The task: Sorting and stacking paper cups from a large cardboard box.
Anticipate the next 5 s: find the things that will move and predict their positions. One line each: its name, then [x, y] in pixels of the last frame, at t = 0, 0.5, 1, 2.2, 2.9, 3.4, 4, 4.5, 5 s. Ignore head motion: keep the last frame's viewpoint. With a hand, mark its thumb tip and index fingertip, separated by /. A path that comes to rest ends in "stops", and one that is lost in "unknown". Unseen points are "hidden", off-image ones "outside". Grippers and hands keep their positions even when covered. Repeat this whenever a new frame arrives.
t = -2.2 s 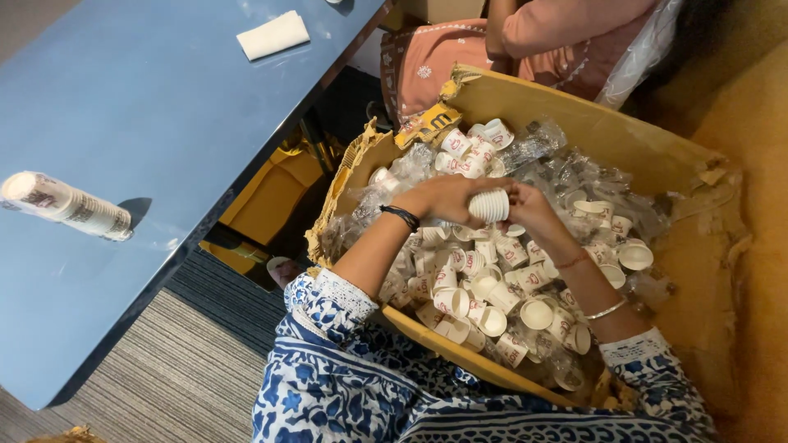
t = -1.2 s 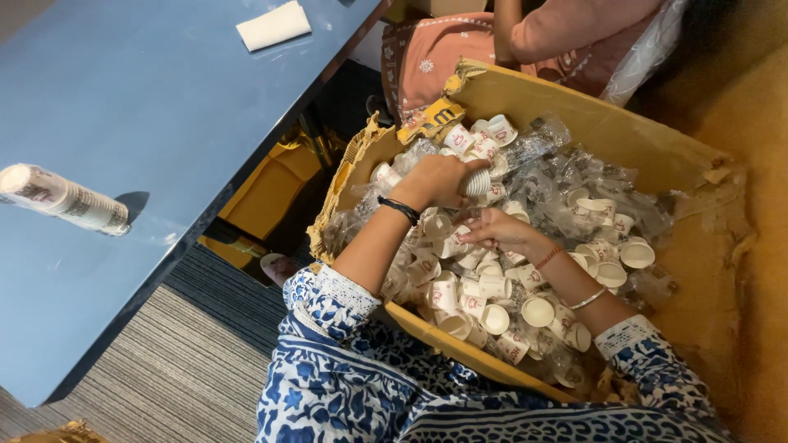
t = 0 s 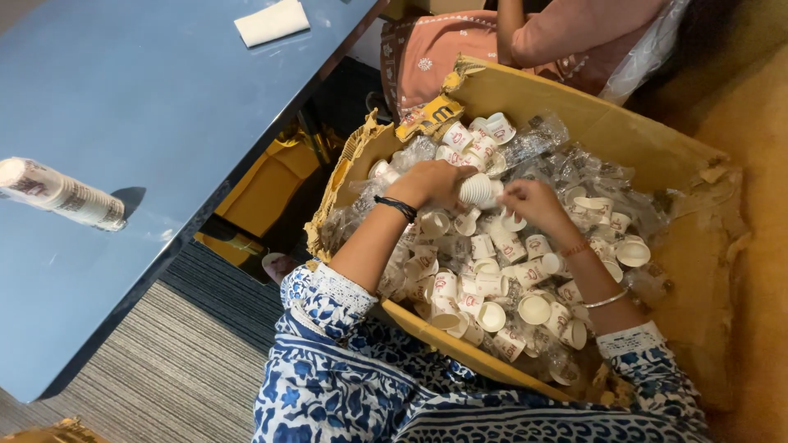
tall stack of paper cups: [478, 191] [489, 183] [516, 169] [555, 151] [515, 170] [497, 181] [494, 183] [453, 182] [480, 175]
clear plastic sleeve: hidden hidden [437, 151] [438, 141] [442, 155] [409, 126] [423, 136] [453, 182] [490, 175]
left hand: [462, 216]/[478, 168] [476, 211]/[487, 171] [421, 136]/[415, 128] [439, 94]/[425, 118] [461, 139]/[452, 142] [487, 143]/[483, 144] [501, 167]/[489, 169] [532, 229]/[517, 225] [505, 167]/[502, 141]
right hand: [496, 209]/[496, 207] [512, 173]/[503, 179] [567, 164]/[497, 161] [605, 160]/[556, 144] [556, 166]/[508, 157] [511, 181]/[502, 154] [513, 179]/[500, 164] [498, 192]/[495, 183] [518, 179]/[521, 169]

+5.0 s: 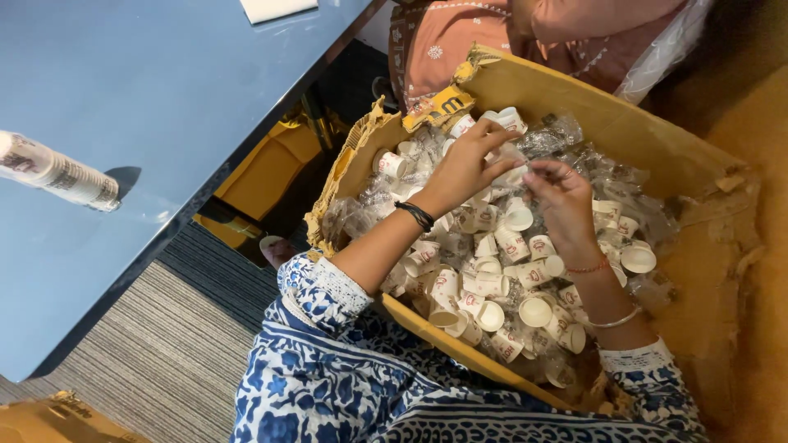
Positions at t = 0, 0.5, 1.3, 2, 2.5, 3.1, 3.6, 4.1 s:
tall stack of paper cups: [492, 172] [494, 171] [489, 171] [500, 177] [303, 72] [48, 222] [58, 210] [58, 210]
clear plastic sleeve: [502, 172] [500, 177] [492, 173] [500, 180] [309, 74] [48, 222] [58, 210] [58, 210]
left hand: [519, 166]/[517, 138] [484, 192]/[512, 147] [481, 151]/[493, 125] [507, 201]/[517, 167] [326, 66]/[282, 30] [129, 217]/[90, 237] [116, 183]/[38, 236] unknown
right hand: [531, 177]/[534, 168] [515, 185]/[514, 175] [497, 194]/[505, 189] [524, 180]/[507, 172] [557, 157]/[528, 162] [540, 161]/[518, 166] [513, 177]/[499, 178] [449, 254]/[449, 247]

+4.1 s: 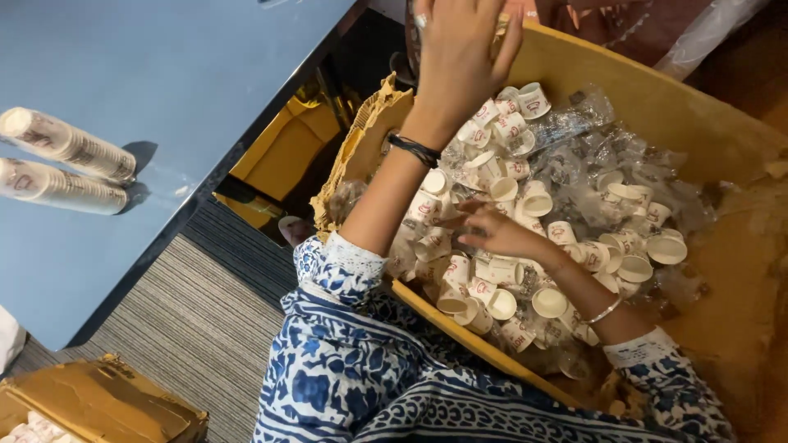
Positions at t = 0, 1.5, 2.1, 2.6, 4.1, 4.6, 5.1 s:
short stack of paper cups: hidden [495, 131] [492, 128] [496, 130] [507, 154] [502, 167] [510, 189]
white paper cup with red logo: hidden hidden hidden hidden hidden [556, 168] [518, 188]
right hand: [461, 239]/[462, 231] [428, 357]/[426, 351] [459, 374]/[463, 366] [528, 246]/[516, 224] [535, 161]/[517, 148] [558, 161]/[557, 154] [514, 186]/[538, 138]

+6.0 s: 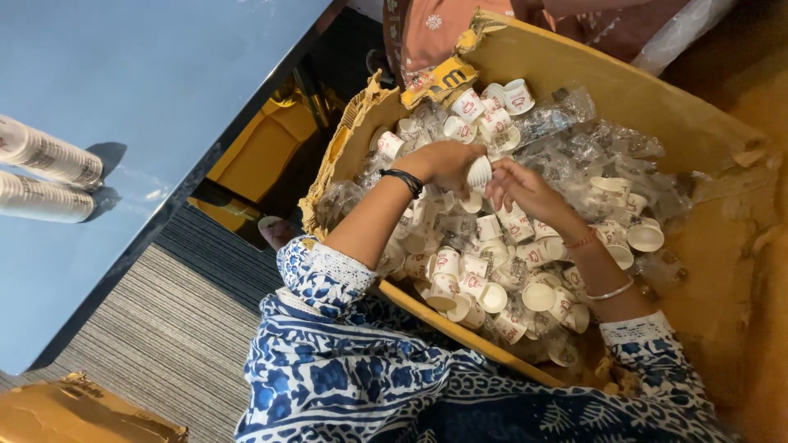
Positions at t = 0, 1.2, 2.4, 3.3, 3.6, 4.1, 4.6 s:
short stack of paper cups: [478, 172] [475, 156] [495, 163] [484, 147] [487, 149] [489, 156] [486, 169]
white paper cup with red logo: hidden [499, 146] [533, 146] hidden hidden hidden hidden
left hand: [463, 204]/[480, 160] [460, 184]/[483, 139] [489, 193]/[506, 141] [486, 175]/[495, 126] [487, 176]/[500, 129] [484, 181]/[505, 141] [477, 192]/[503, 149]
right hand: [496, 179]/[488, 185] [513, 173]/[508, 159] [549, 141]/[535, 148] [402, 309]/[403, 298] [421, 309]/[417, 301] [383, 386]/[377, 379] [430, 427]/[427, 424]

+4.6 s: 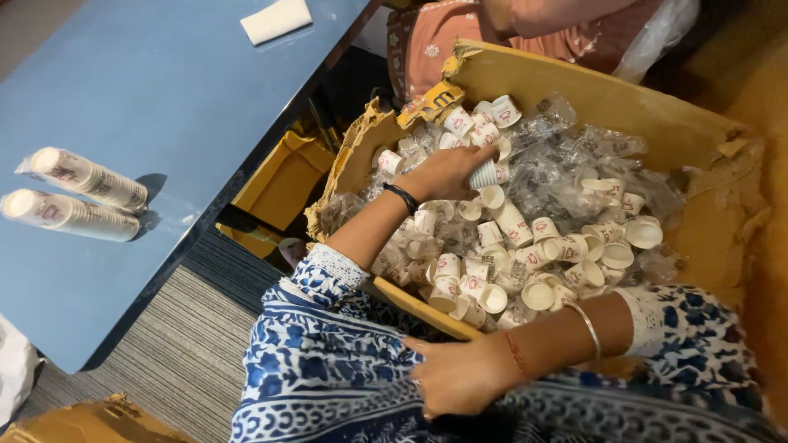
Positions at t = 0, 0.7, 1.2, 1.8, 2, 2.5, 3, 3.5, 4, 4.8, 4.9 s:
short stack of paper cups: [483, 175] [481, 166] [477, 163] [476, 177] [479, 175] [487, 186] [488, 182] [468, 177] [480, 164] [459, 174] [465, 179]
left hand: [476, 197]/[497, 154] [472, 188]/[493, 147] [468, 185]/[490, 147] [467, 197]/[478, 163] [470, 193]/[478, 161] [484, 207]/[485, 171] [485, 199]/[504, 151] [465, 199]/[470, 160] [480, 185]/[493, 137] [458, 194]/[464, 146] [465, 201]/[475, 145]
right hand: [438, 427]/[436, 425] [439, 380]/[441, 374] [437, 341]/[436, 336] [512, 222]/[511, 221] [535, 211]/[541, 209] [543, 222]/[543, 206] [503, 169]/[494, 156] [498, 204]/[488, 198] [498, 163]/[507, 163] [488, 186]/[476, 173] [490, 183]/[484, 151]

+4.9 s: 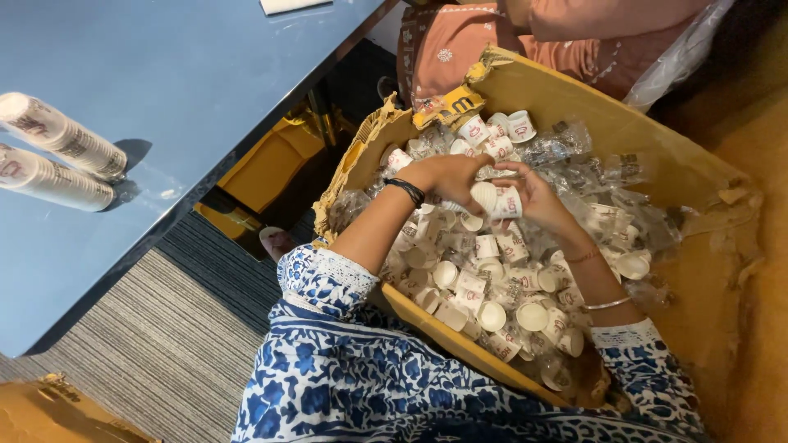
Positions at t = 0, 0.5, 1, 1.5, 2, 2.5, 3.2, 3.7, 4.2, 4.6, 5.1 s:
short stack of paper cups: [478, 196] [484, 199] [466, 191] [475, 198] [472, 189] [462, 172] [459, 167] [461, 169] [475, 176] [468, 174] [478, 175]
white paper cup with red logo: hidden hidden [454, 270] [490, 200] hidden hidden hidden hidden hidden hidden hidden
left hand: [476, 219]/[491, 163] [488, 224]/[515, 192] [449, 216]/[445, 195] [468, 218]/[478, 180] [479, 206]/[486, 167] [462, 195]/[457, 158] [451, 190]/[454, 157] [453, 196]/[458, 161] [464, 197]/[478, 160] [457, 196]/[463, 159] [463, 202]/[470, 161]
right hand: [500, 202]/[497, 168] [486, 203]/[497, 162] [458, 283]/[470, 271] [496, 198]/[498, 219] [465, 224]/[455, 224] [496, 192]/[488, 184] [444, 226]/[446, 210] [473, 191]/[478, 171] [499, 167]/[491, 153] [473, 228]/[478, 212] [504, 176]/[502, 175]

